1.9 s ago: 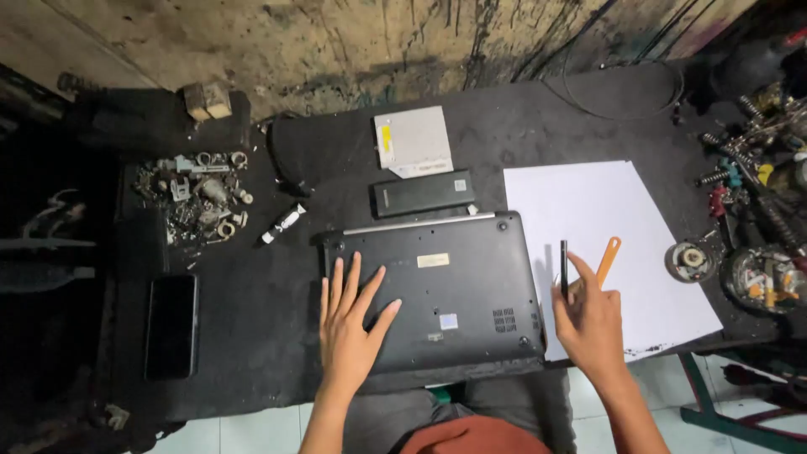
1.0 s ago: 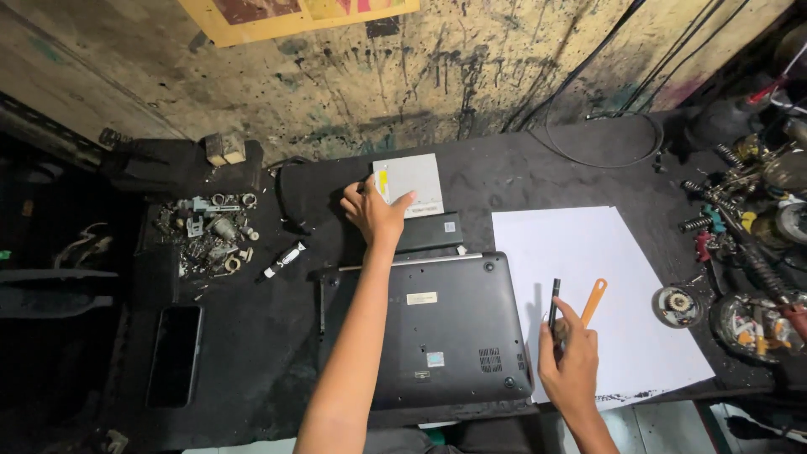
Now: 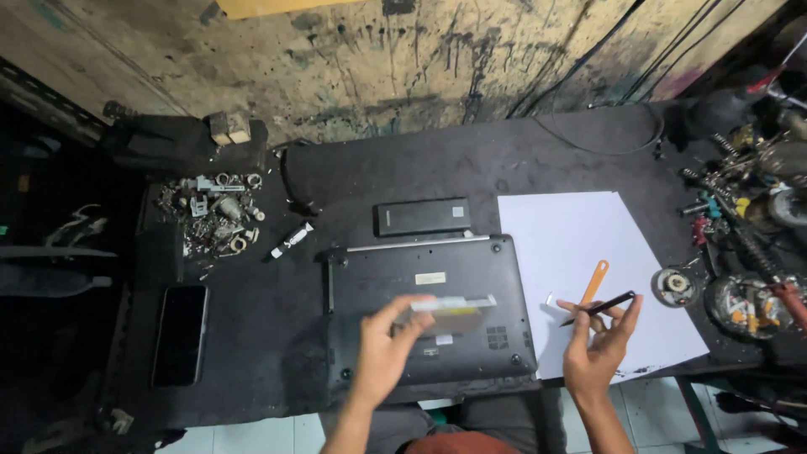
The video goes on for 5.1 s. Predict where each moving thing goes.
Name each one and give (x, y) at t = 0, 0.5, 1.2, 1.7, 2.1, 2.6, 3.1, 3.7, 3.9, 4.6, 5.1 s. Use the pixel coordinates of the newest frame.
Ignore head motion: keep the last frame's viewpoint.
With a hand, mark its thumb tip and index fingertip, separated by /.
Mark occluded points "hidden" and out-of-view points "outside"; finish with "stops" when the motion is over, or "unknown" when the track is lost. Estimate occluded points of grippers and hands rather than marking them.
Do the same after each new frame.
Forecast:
black precision screwdriver: (600, 308) (569, 332) (528, 318) (517, 330) (490, 342) (488, 345) (495, 345) (479, 347) stops
slim optical disc drive: (449, 314) (463, 331) (465, 336) (463, 334) (464, 334) (466, 332) (466, 332) (457, 339) stops
left hand: (430, 314)/(434, 300) (453, 338)/(454, 327) (470, 340)/(470, 326) stops
right hand: (585, 316)/(640, 297) (546, 343)/(632, 321) (508, 325)/(570, 311) (500, 328)/(548, 337) (479, 348)/(513, 344) (475, 340)/(511, 352) (485, 338)/(526, 359) (477, 354)/(498, 349) (484, 346)/(494, 337) (475, 355)/(495, 349) (481, 347)/(499, 344)

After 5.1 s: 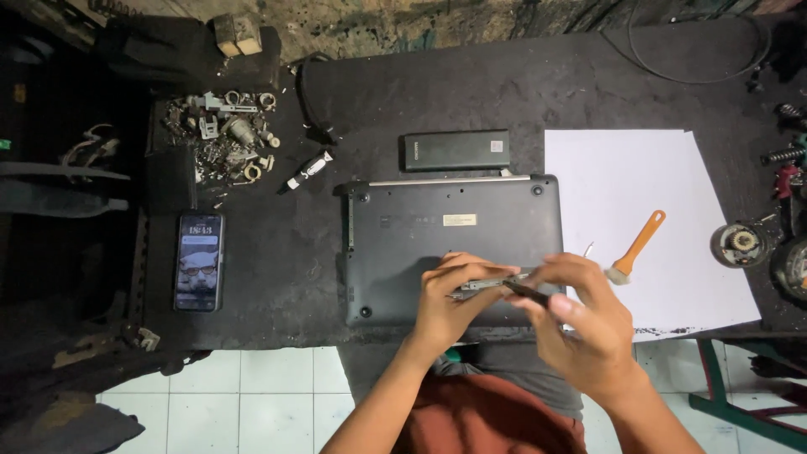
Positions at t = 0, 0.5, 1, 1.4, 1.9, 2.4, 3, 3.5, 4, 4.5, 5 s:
black precision screwdriver: (528, 293) (555, 280) (657, 180) (615, 164) (613, 169) (611, 175) (535, 300) (550, 186) (609, 250) (639, 261) (597, 252)
slim optical disc drive: (489, 282) (496, 284) (514, 284) (514, 287) (513, 288) (512, 287) (500, 291) (511, 287) (510, 285) (465, 266) (433, 244)
left hand: (511, 288)/(511, 273) (512, 291)/(511, 272) (517, 291)/(515, 277) (519, 296)/(516, 279) (518, 296)/(517, 279) (517, 294)/(517, 279) (516, 294)/(515, 282) (516, 297)/(514, 279) (512, 294)/(517, 276) (467, 248)/(460, 223) (443, 252)/(441, 240)
right hand: (524, 298)/(557, 300) (542, 289)/(598, 276) (649, 176)/(700, 165) (612, 168)/(631, 163) (630, 200)/(572, 147) (608, 186)/(597, 177) (532, 289)/(545, 294) (549, 192)/(542, 188) (609, 254)/(584, 246) (597, 260)/(579, 251) (587, 256)/(650, 216)

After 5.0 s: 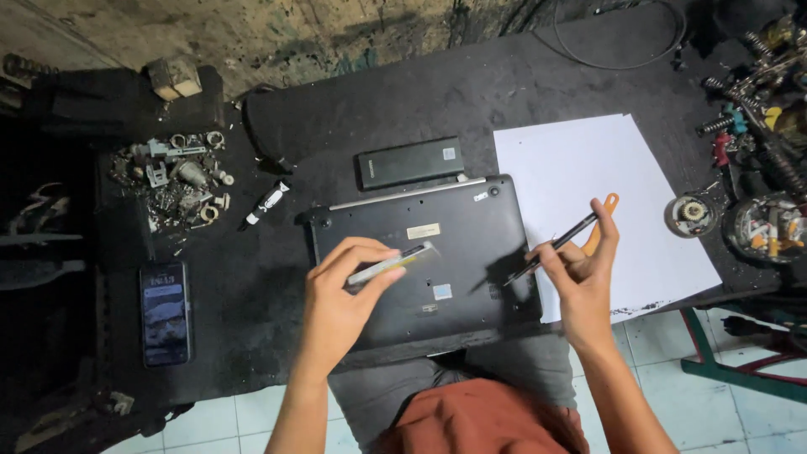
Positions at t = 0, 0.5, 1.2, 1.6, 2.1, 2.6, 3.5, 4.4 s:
black precision screwdriver: (555, 246) (538, 250) (499, 197) (510, 193) (472, 201) (459, 210) stops
slim optical disc drive: (391, 264) (414, 270) (419, 266) (424, 272) stops
left hand: (402, 271)/(398, 259) (439, 313)/(441, 304) (440, 281)/(407, 233) (444, 276)/(434, 238) stops
right hand: (546, 251)/(598, 204) (523, 262)/(579, 218) (479, 203)/(545, 169) (492, 196)/(566, 167) (460, 207)/(513, 167) (449, 215)/(485, 177) (450, 220)/(470, 186) (446, 219)/(477, 185)

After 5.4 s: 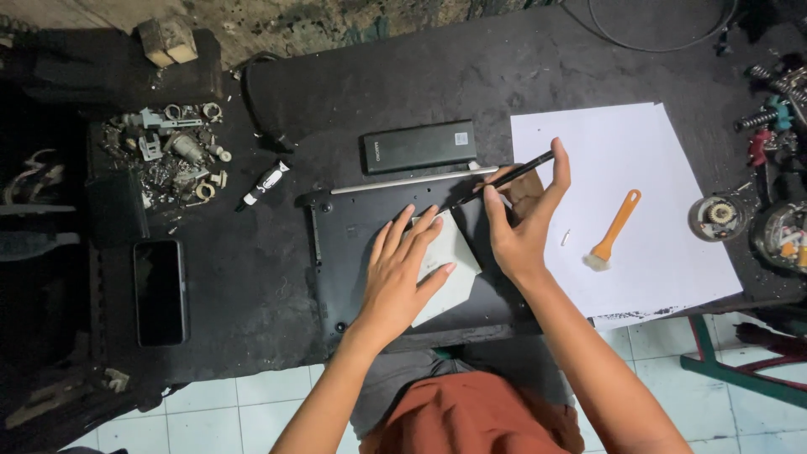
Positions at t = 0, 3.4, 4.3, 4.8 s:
black precision screwdriver: (502, 179) (550, 248) (527, 262) (497, 281)
left hand: (453, 268)/(441, 226) (453, 400)/(414, 422) (466, 297)/(451, 239) (468, 300)/(452, 240)
right hand: (494, 186)/(562, 142) (534, 249)/(603, 224) (507, 269)/(572, 243) (488, 286)/(507, 280)

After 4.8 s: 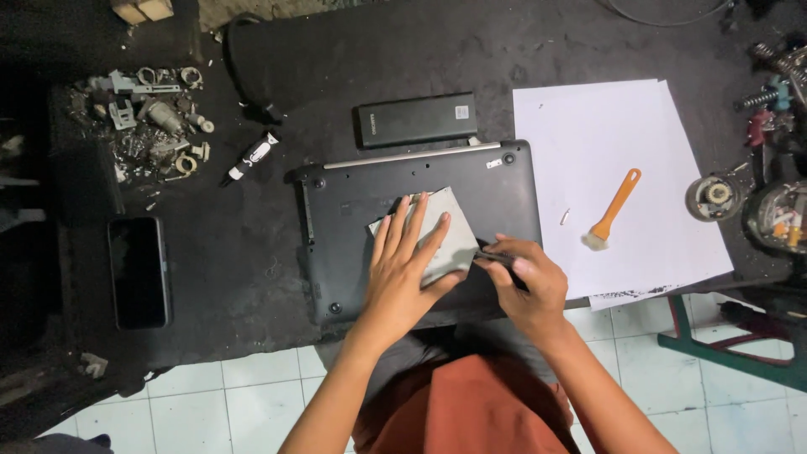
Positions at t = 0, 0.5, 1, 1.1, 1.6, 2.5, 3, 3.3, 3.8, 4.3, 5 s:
black precision screwdriver: (497, 257) (494, 262) (496, 257) (498, 256) (503, 252) (504, 254) (548, 231) (585, 232) (647, 237) (643, 270) (587, 251)
left hand: (464, 277)/(449, 216) (465, 277)/(449, 216) (466, 278)/(449, 218) (466, 277)/(449, 218) (466, 276)/(449, 216) (467, 277)/(449, 217) (467, 275)/(450, 217) (479, 269)/(468, 232) (541, 237)/(536, 238) (554, 125)/(553, 117) (428, 252)/(391, 212)
right hand: (487, 263)/(509, 255) (479, 268)/(500, 258) (484, 261)/(513, 237) (488, 259)/(518, 237) (490, 260)/(526, 235) (496, 257)/(529, 235) (525, 239)/(597, 211) (563, 237)/(653, 206) (631, 239)/(721, 220) (634, 274)/(700, 258) (584, 252)/(645, 216)

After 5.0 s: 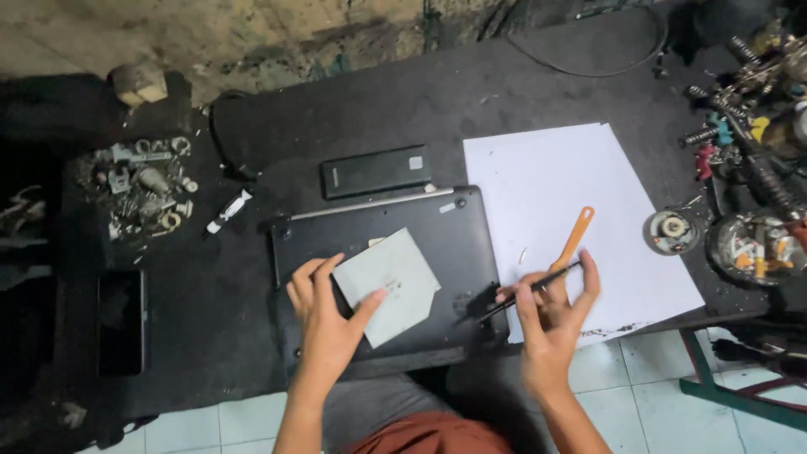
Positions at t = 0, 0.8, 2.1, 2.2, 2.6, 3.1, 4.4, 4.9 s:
black precision screwdriver: (530, 289) (452, 238) (458, 234) (457, 236) (474, 246) (484, 246) (627, 213) (616, 235)
slim optical disc drive: (386, 286) (397, 283) (404, 265) (403, 266) (412, 267) (418, 265) (409, 288) (412, 285)
gray metal drive cover: (386, 286) (399, 281) (405, 263) (403, 264) (413, 265) (424, 267) (582, 185) (578, 186)
left hand: (381, 294)/(345, 257) (359, 282)/(359, 248) (365, 285)/(374, 250) (361, 285)/(372, 249) (362, 277)/(388, 251) (363, 274)/(374, 247) (385, 291)/(382, 256) (386, 289)/(371, 252)
right hand: (525, 289)/(581, 252) (422, 267)/(431, 272) (413, 270)/(428, 224) (409, 270)/(429, 221) (422, 269)/(448, 239) (464, 246)/(465, 245) (627, 181)/(644, 160) (612, 217)/(620, 194)

